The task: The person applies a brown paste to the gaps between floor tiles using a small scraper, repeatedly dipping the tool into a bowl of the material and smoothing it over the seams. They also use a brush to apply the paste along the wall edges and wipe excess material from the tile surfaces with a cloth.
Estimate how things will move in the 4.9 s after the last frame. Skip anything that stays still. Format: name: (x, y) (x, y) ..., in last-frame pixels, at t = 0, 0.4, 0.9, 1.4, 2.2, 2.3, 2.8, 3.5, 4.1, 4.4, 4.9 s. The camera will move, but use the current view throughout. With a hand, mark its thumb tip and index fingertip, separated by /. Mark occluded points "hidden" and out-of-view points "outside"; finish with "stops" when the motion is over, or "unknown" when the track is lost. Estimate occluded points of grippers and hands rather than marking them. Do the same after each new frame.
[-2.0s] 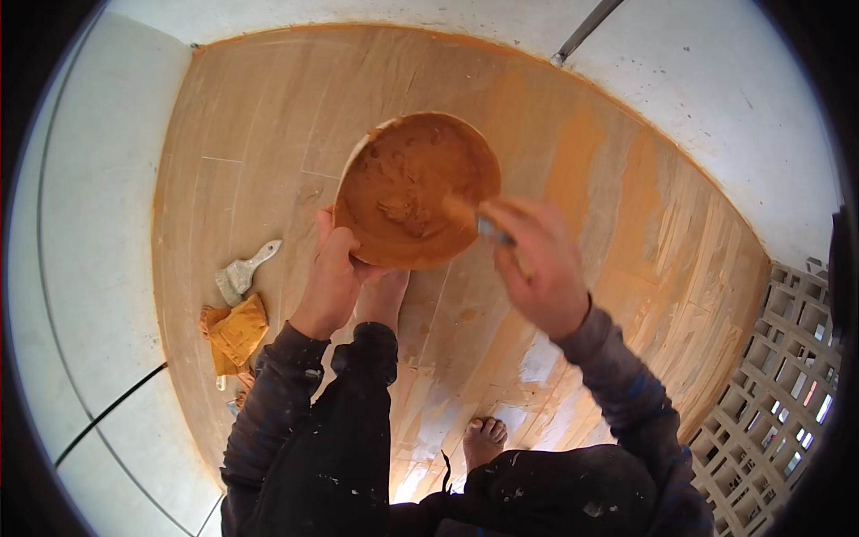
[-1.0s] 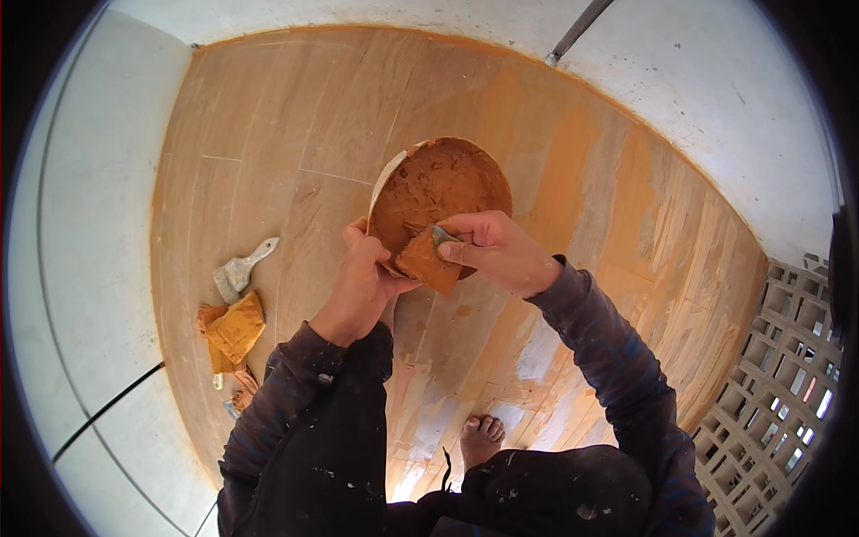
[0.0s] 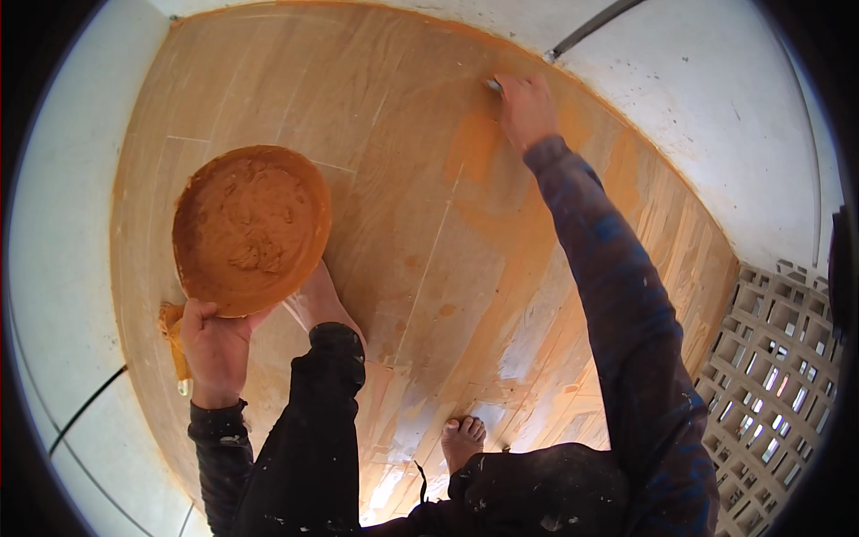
bowl of brown paste: (251, 231) (246, 202) (239, 211) (236, 218) (242, 219) (238, 222) (243, 218) (247, 210) (249, 211) (250, 212) (236, 216)
small scraper: (493, 85) (450, 221) (449, 228) (438, 231) (479, 88) (467, 104) (432, 193) (394, 353) (398, 357) (397, 334) (397, 375)
left hand: (211, 292)/(229, 253) (198, 271)/(218, 230) (193, 282)/(213, 240) (195, 282)/(212, 240) (197, 285)/(216, 246) (195, 286)/(214, 247) (199, 284)/(220, 245) (203, 273)/(222, 234) unknown
right hand: (506, 100)/(494, 76) (467, 239)/(456, 210) (458, 248)/(452, 222) (458, 242)/(438, 212) (495, 103)/(486, 81) (485, 120)/(474, 98) (451, 208)/(439, 183) (422, 352)/(406, 323) (425, 371)/(402, 341) (414, 354)/(393, 330) (420, 390)/(397, 372)

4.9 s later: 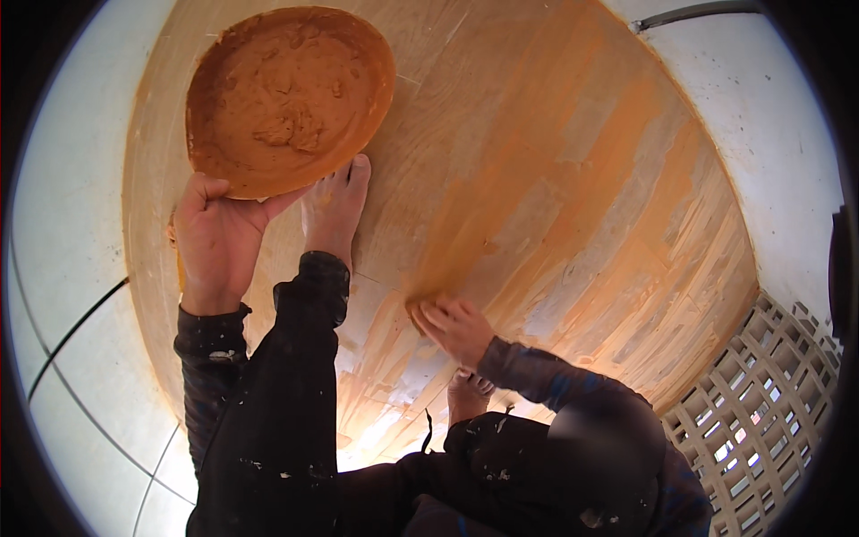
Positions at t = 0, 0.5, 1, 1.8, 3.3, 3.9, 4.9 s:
bowl of brown paste: (274, 105) (256, 108) (191, 182) (313, 184) (261, 204) (257, 202) (241, 196)
small scraper: (417, 314) (442, 215) (461, 265) (317, 223) outside outside (392, 127)
right hand: (439, 335)/(419, 311) (459, 244)/(451, 211) (462, 293)/(450, 269) (339, 234)/(328, 216) outside outside (414, 142)/(398, 120)

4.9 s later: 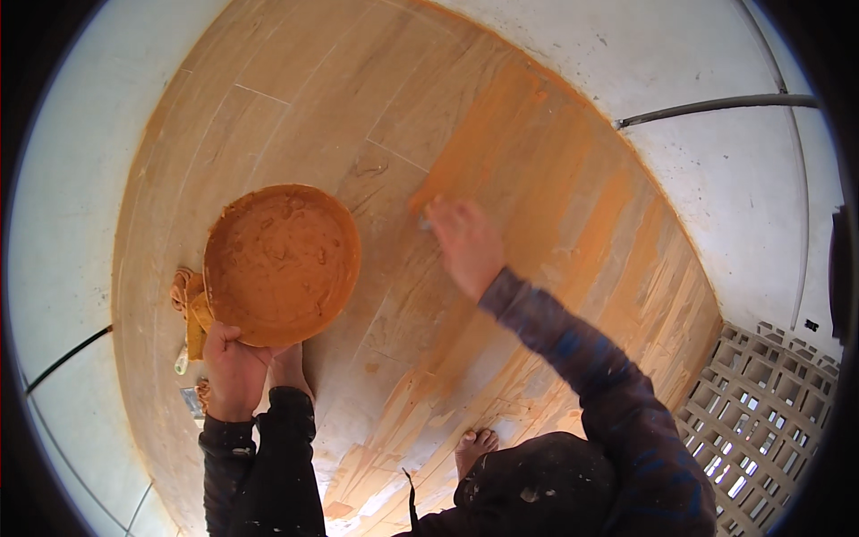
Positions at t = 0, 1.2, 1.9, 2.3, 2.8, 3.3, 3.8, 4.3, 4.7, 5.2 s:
bowl of brown paste: (282, 266) (257, 268) (244, 278) (241, 286) (243, 288) (241, 280) (216, 261) (145, 253) (141, 265) (170, 280)
small scraper: (424, 217) (363, 320) (359, 361) (435, 393) (436, 400) (433, 410) (401, 279) (378, 130) (483, 157) (454, 75)
left hand: (232, 322)/(250, 288) (217, 330)/(234, 290) (212, 340)/(228, 298) (210, 344)/(225, 301) (211, 344)/(227, 302) (213, 336)/(224, 297) (203, 314)/(207, 281) (146, 301)/(143, 273) (141, 314)/(137, 286) (163, 336)/(161, 307)
right hand: (443, 233)/(430, 212) (388, 334)/(371, 316) (392, 371)/(370, 356) (459, 386)/(434, 376) (456, 397)/(435, 388) (447, 404)/(429, 395) (422, 295)/(409, 272) (412, 136)/(382, 122) (500, 184)/(486, 158) (452, 90)/(451, 82)

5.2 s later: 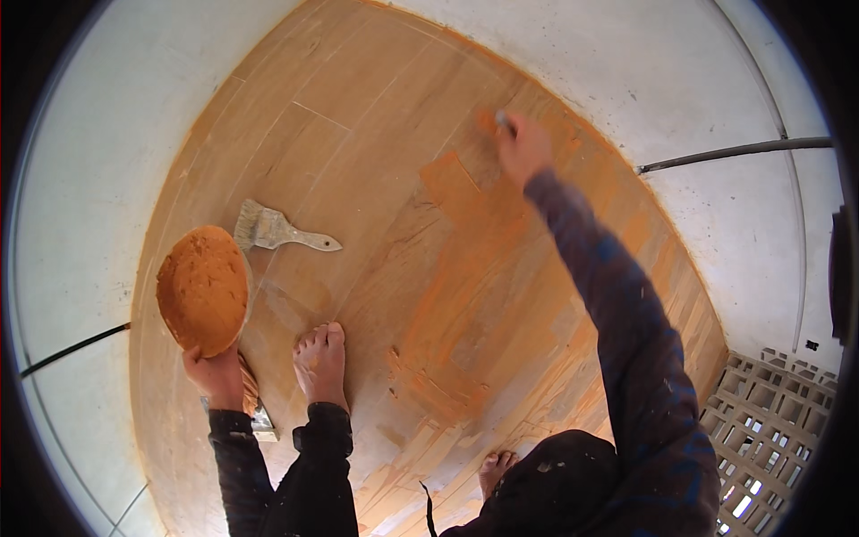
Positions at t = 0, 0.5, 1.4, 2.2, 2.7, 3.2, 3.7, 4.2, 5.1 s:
bowl of brown paste: (204, 291) (201, 309) (257, 185) (189, 240) (207, 272) (184, 274) (210, 252) (243, 221) (181, 233)
small scraper: (495, 122) (405, 195) (351, 262) (327, 346) (366, 326) (347, 307) (447, 62) (446, 38) (310, 209)
left hand: (193, 346)/(191, 317) (191, 362)/(191, 331) (228, 229)/(240, 203) (172, 288)/(182, 260) (178, 319)/(183, 298) (165, 327)/(171, 307) (174, 299)/(183, 276) (199, 260)/(215, 239) (157, 271)/(166, 252)
right hand: (494, 136)/(492, 129) (420, 209)/(412, 197) (364, 278)/(359, 259) (355, 341)/(342, 326) (378, 323)/(375, 313) (373, 315)/(356, 289) (443, 71)/(443, 65) (450, 48)/(444, 42) (325, 236)/(314, 208)

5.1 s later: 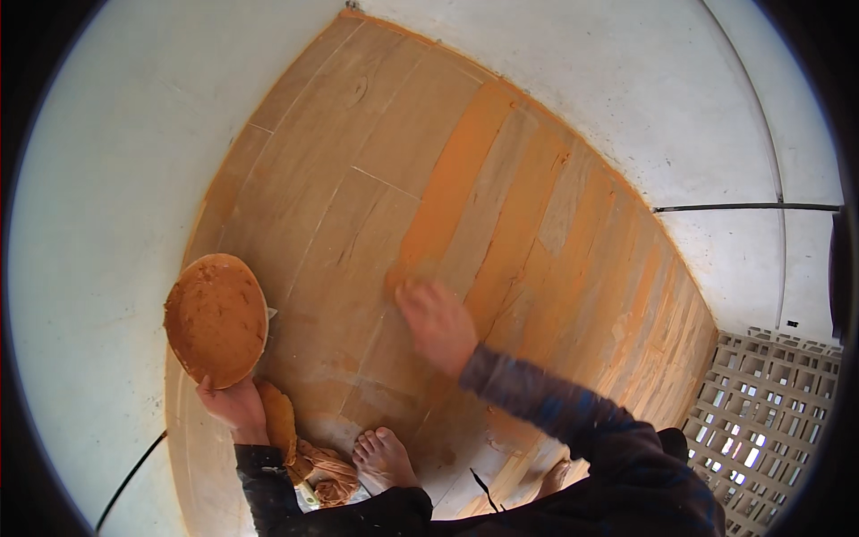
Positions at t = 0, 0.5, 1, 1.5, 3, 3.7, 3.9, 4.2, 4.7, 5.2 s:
small scraper: (397, 286) (436, 200) (430, 237) (371, 335) (376, 329) (391, 343) (499, 128) (395, 265) (378, 173) (393, 187)
right hand: (420, 314)/(405, 286) (452, 219)/(443, 195) (438, 274)/(429, 246) (386, 367)/(378, 337) (391, 353)/(381, 321) (404, 346)/(398, 324) (498, 146)/(496, 130) (423, 279)/(409, 255) (406, 177)/(376, 167) (428, 189)/(397, 178)

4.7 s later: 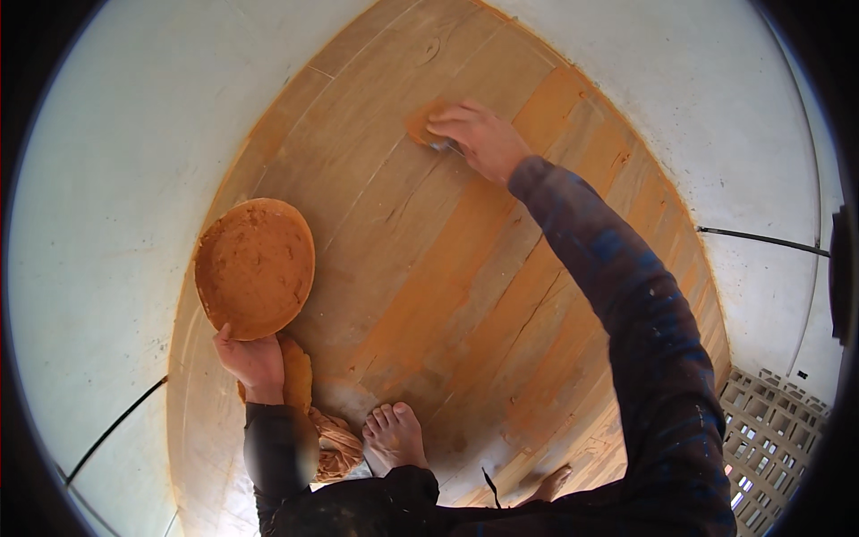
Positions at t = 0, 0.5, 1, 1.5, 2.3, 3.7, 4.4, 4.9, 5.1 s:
bowl of brown paste: (255, 268) (256, 267) (256, 266) (259, 273) (262, 279) hidden hidden (254, 297) (245, 307)
small scraper: (436, 138) (451, 155) (455, 146) (536, 50) (500, 26) (467, 70) (365, 209) (354, 240) (419, 151)
right hand: (465, 146)/(435, 131) (487, 162)/(457, 146) (492, 157)/(460, 139) (536, 61)/(534, 54) (505, 39)/(499, 33) (478, 86)/(467, 78) (394, 207)/(386, 192) (369, 261)/(362, 247) (430, 175)/(426, 153)

